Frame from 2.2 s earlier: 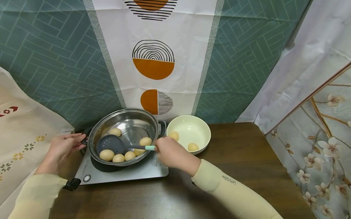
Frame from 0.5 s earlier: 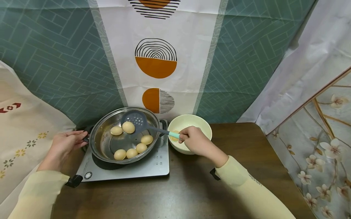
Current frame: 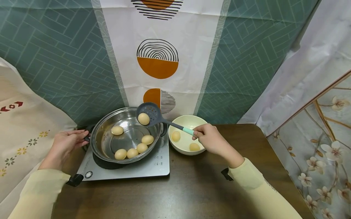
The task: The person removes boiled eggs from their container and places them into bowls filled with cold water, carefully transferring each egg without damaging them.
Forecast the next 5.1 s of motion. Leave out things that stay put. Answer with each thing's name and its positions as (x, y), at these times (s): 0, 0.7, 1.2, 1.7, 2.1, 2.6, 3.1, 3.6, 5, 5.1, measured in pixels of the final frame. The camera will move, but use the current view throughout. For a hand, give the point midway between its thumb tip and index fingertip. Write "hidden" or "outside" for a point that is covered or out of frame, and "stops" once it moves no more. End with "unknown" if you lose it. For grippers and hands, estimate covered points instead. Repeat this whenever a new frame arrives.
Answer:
gray slotted spoon with mint handle: (162, 120) (179, 118) (192, 119) (198, 124) (201, 129) (203, 132) (205, 133) (205, 134) (205, 131) (205, 130)
light brown boiled egg: (144, 119) (168, 116) (181, 116) (187, 122) (191, 127) (193, 130) (194, 131) (187, 132) (188, 141) (188, 141)
right hand: (191, 135) (208, 135) (219, 138) (225, 142) (229, 146) (231, 148) (232, 148) (232, 149) (232, 146) (232, 145)

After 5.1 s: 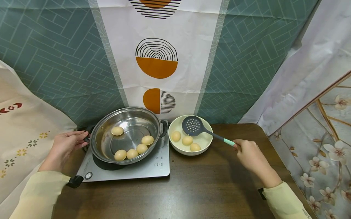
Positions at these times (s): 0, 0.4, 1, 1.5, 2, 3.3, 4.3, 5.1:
gray slotted spoon with mint handle: (206, 130) (206, 129) (197, 121) (166, 115) (149, 122) (133, 133) (130, 146) (131, 138)
light brown boiled egg: (117, 131) (117, 131) (117, 131) (117, 131) (117, 131) (112, 140) (108, 152) (114, 141)
right hand: (233, 145) (233, 145) (224, 138) (194, 131) (175, 135) (157, 144) (156, 152) (159, 145)

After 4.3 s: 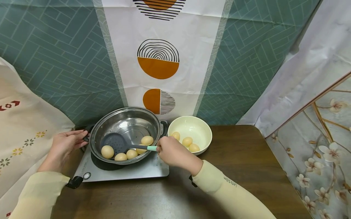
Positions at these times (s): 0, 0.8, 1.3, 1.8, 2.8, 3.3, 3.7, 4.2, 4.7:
gray slotted spoon with mint handle: (131, 146) (132, 138) (140, 131) (151, 125) (180, 119) (191, 121) (199, 126) (201, 132) (202, 133)
light brown boiled egg: (108, 151) (114, 140) (126, 132) (139, 125) (167, 117) (179, 119) (187, 124) (190, 130) (190, 131)
right hand: (156, 152) (160, 146) (169, 141) (181, 137) (207, 135) (218, 139) (225, 143) (227, 147) (226, 149)

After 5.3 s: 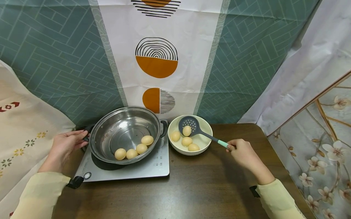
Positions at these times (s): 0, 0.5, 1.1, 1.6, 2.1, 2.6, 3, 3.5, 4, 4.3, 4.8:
gray slotted spoon with mint handle: (201, 133) (202, 132) (204, 130) (205, 129) (206, 128) (207, 127) (207, 126) (207, 125) (197, 114) (181, 110) (157, 117)
right hand: (227, 148) (227, 147) (228, 146) (229, 145) (230, 145) (233, 145) (232, 145) (232, 142) (225, 134) (211, 127) (190, 130)

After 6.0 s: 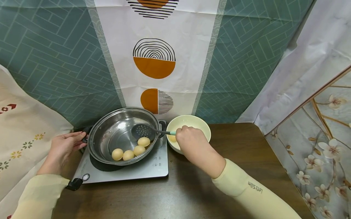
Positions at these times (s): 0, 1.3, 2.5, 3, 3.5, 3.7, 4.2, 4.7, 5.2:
gray slotted spoon with mint handle: (157, 132) (144, 141) (144, 137) (148, 132) (153, 127) (157, 125) (169, 120) (187, 117) (199, 122)
light brown boiled egg: (144, 142) (127, 148) (125, 141) (129, 134) (134, 127) (138, 125) (150, 118) (170, 113) (183, 118)
right hand: (182, 138) (173, 147) (174, 145) (178, 142) (184, 138) (187, 137) (200, 134) (216, 133) (226, 138)

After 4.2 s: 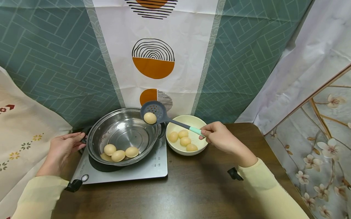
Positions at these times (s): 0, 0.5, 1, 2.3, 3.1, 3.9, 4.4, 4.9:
gray slotted spoon with mint handle: (168, 120) (187, 117) (198, 122) (206, 130) (203, 132) (202, 131) (203, 130) (204, 128)
light brown boiled egg: (150, 118) (169, 113) (182, 118) (189, 125) (187, 129) (186, 130) (187, 131) (189, 132)
right hand: (199, 134) (215, 134) (225, 138) (229, 145) (226, 147) (226, 146) (227, 145) (229, 144)

